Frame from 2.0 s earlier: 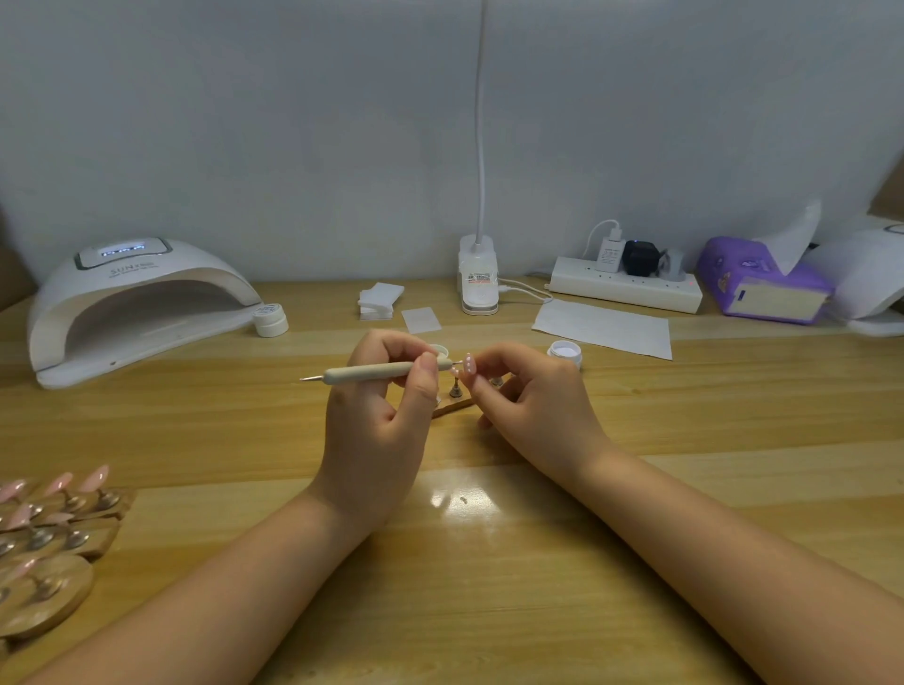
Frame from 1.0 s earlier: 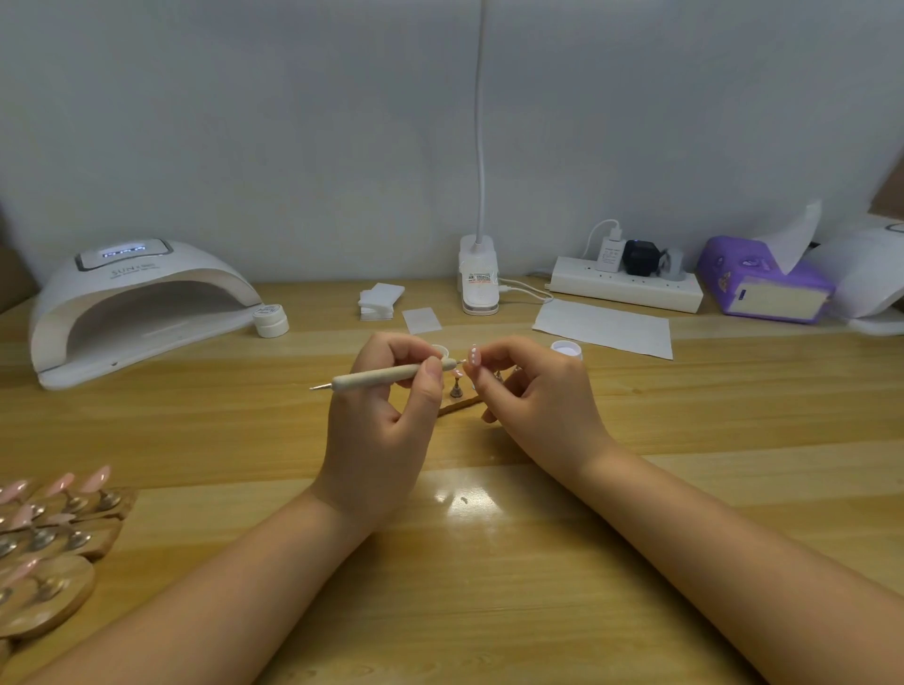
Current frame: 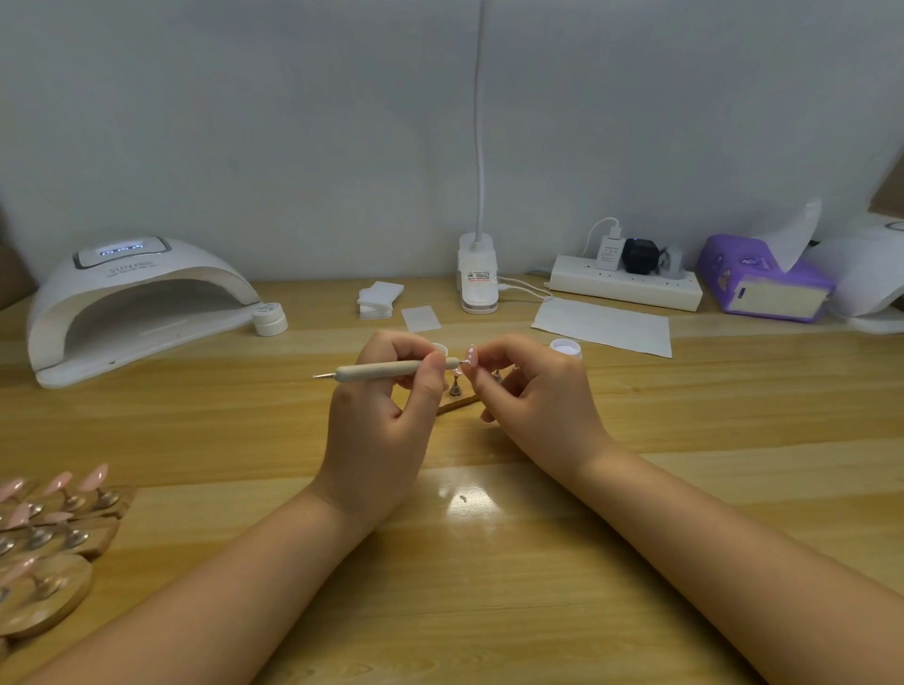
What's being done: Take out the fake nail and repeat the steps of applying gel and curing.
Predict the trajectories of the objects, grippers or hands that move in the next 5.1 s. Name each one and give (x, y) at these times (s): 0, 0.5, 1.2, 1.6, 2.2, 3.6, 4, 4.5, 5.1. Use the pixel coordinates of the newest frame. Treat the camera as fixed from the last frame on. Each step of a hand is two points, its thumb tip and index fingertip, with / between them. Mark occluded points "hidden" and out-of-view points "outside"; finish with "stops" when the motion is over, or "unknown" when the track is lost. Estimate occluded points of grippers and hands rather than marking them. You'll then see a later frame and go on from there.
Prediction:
cream double-ended dotting tool: (390, 369) (391, 369) (386, 370) (386, 369) (390, 373) (390, 370) (389, 369) (383, 364) (370, 358)
left hand: (442, 351)/(447, 352) (443, 350)/(449, 351) (439, 351)/(444, 352) (440, 350)/(446, 351) (443, 355)/(449, 356) (443, 350)/(446, 349) (440, 345)/(443, 347) (428, 342)/(433, 340) (409, 336)/(412, 335)

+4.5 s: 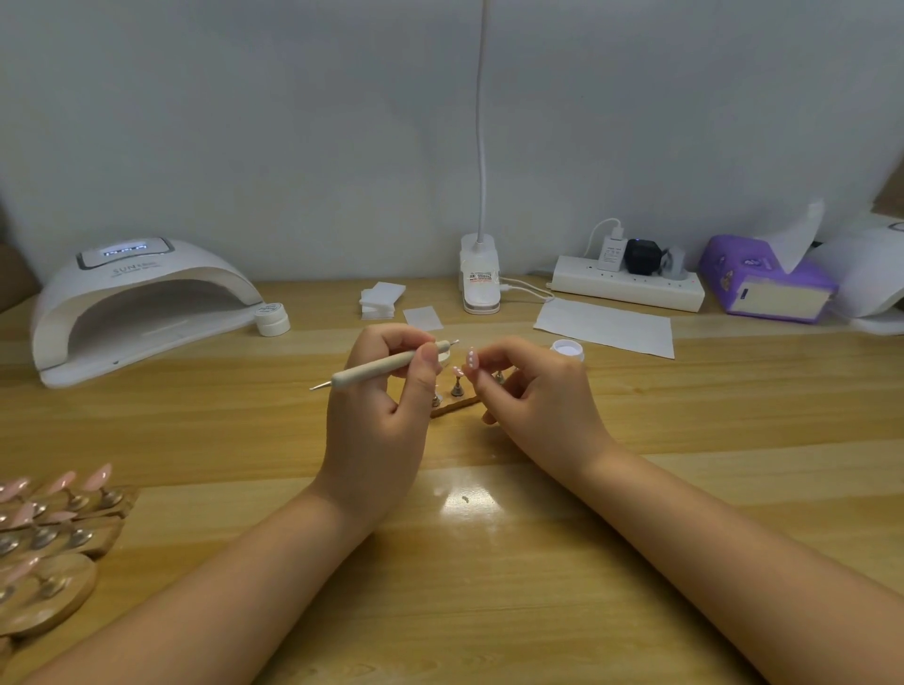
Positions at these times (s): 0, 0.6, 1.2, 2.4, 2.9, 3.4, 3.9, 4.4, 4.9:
small white gel jar: (568, 350) (568, 350) (568, 350) (565, 325) (481, 347) stops
pink fake nail on metal stand: (473, 362) (474, 368) (477, 374) (475, 382) stops
left hand: (430, 343)/(436, 341) (411, 337)/(415, 335) (423, 344)/(426, 340) (428, 344)/(433, 339) (450, 347)/(453, 353) (450, 350)/(453, 356) (450, 351)/(453, 357) (427, 332)/(433, 340) (438, 338)/(441, 347)
right hand: (472, 370)/(465, 364) (474, 373)/(469, 373) (478, 377)/(476, 379) (548, 338)/(592, 272) (471, 377)/(487, 283) (471, 376)/(482, 289) (469, 375)/(482, 289) (461, 372)/(492, 283) (461, 372)/(489, 287)

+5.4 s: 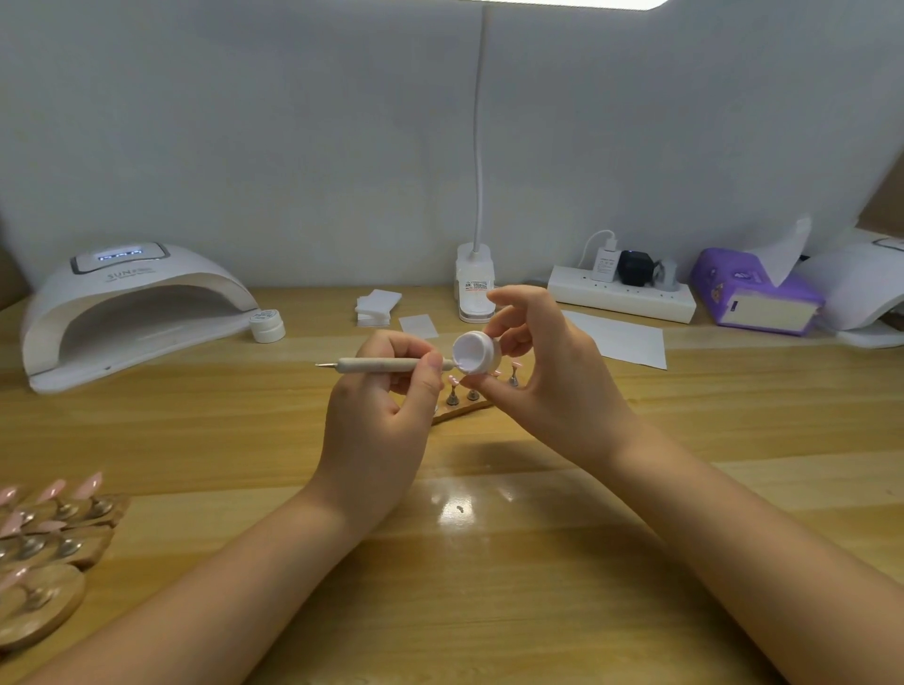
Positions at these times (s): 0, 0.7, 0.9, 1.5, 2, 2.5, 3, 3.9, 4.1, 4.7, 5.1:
cream double-ended dotting tool: (391, 364) (385, 364) (381, 362) (356, 321) (355, 290) (369, 300) (350, 289) (326, 298) (333, 298) (332, 305) (332, 307)
small white gel jar: (476, 353) (475, 352) (478, 352) (483, 342) (459, 352) (455, 355) (450, 361) (568, 347) (568, 357) stops
left hand: (438, 349)/(441, 360) (433, 346)/(439, 351) (429, 344)/(434, 346) (404, 298)/(412, 311) (401, 278)/(402, 312) (413, 296)/(411, 318) (397, 276)/(399, 305) (351, 271)/(375, 300) (356, 268)/(377, 304) (351, 272)/(369, 307) (352, 273)/(369, 307)
right hand: (459, 379)/(486, 293) (455, 378)/(492, 296) (458, 377)/(494, 294) (460, 364)/(505, 287) (441, 382)/(480, 289) (438, 385)/(472, 291) (434, 388)/(471, 295) (553, 350)/(597, 307) (554, 362)/(595, 319) (550, 365)/(579, 310) (529, 356)/(549, 326)

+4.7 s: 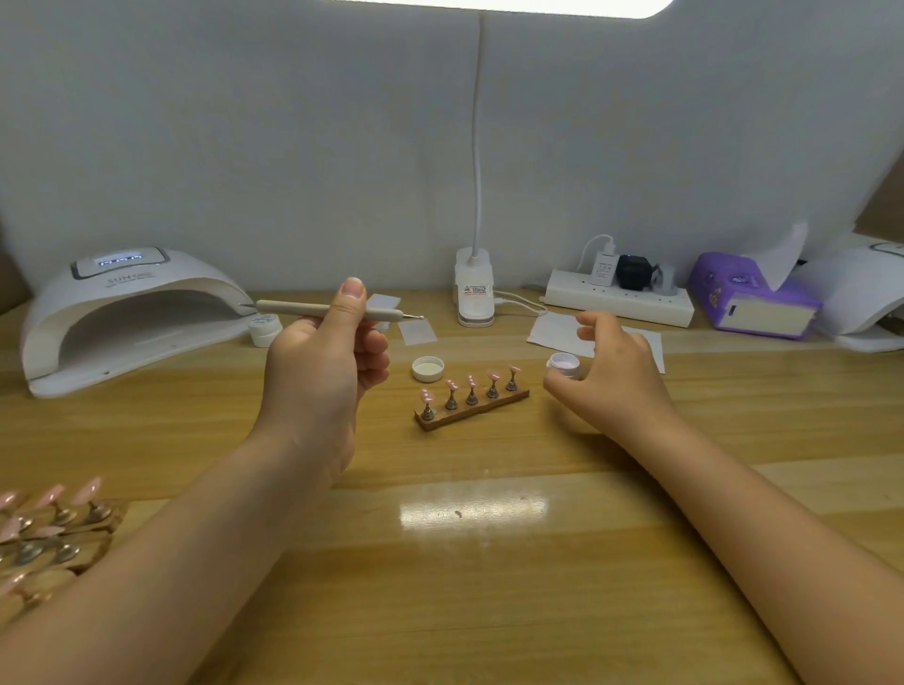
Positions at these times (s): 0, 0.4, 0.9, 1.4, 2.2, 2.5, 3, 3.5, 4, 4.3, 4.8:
cream double-ended dotting tool: (331, 311) (331, 312) (338, 318) (336, 301) (355, 307) (356, 308) (337, 297) (355, 305) stops
pink fake nail on metal stand: (493, 386) (493, 386) (494, 383) (481, 344) (450, 338) stops
left hand: (350, 278)/(367, 312) (351, 279)/(368, 312) (361, 286)/(378, 320) (368, 278)/(391, 301) (405, 288)/(424, 303) (407, 287)/(426, 305) (397, 271)/(416, 288) (410, 285)/(429, 305) (413, 292)/(428, 313) (411, 293)/(430, 311) (414, 287)/(432, 306)
right hand: (549, 369)/(578, 315) (528, 361)/(548, 331) (489, 380)/(490, 385) (480, 346)/(476, 351) (450, 344)/(444, 338) stops

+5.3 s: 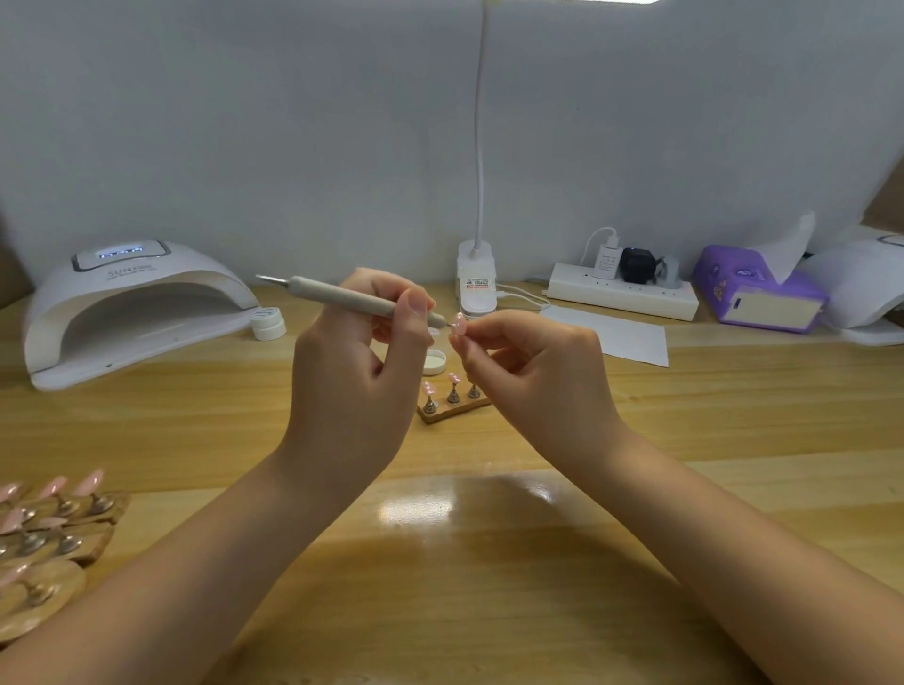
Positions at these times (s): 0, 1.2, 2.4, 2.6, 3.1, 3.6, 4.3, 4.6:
cream double-ended dotting tool: (359, 301) (330, 315) (351, 341) (352, 338) (379, 328) (385, 333) (386, 334) (369, 325)
small white gel jar: hidden hidden (566, 362) (571, 346) (480, 347) stops
pink fake nail on metal stand: (459, 326) (491, 361) (491, 375) stops
left hand: (418, 281)/(433, 298) (368, 291)/(391, 306) (385, 322)/(405, 334) (388, 316)/(408, 329) (429, 314)/(439, 329) (430, 321)/(442, 334) (430, 322)/(440, 337) (412, 308)/(428, 321)
right hand: (459, 337)/(453, 323) (489, 359)/(488, 368) (548, 372)/(583, 317) (555, 352)/(589, 300) (465, 377)/(479, 288) (462, 379)/(474, 292) stops

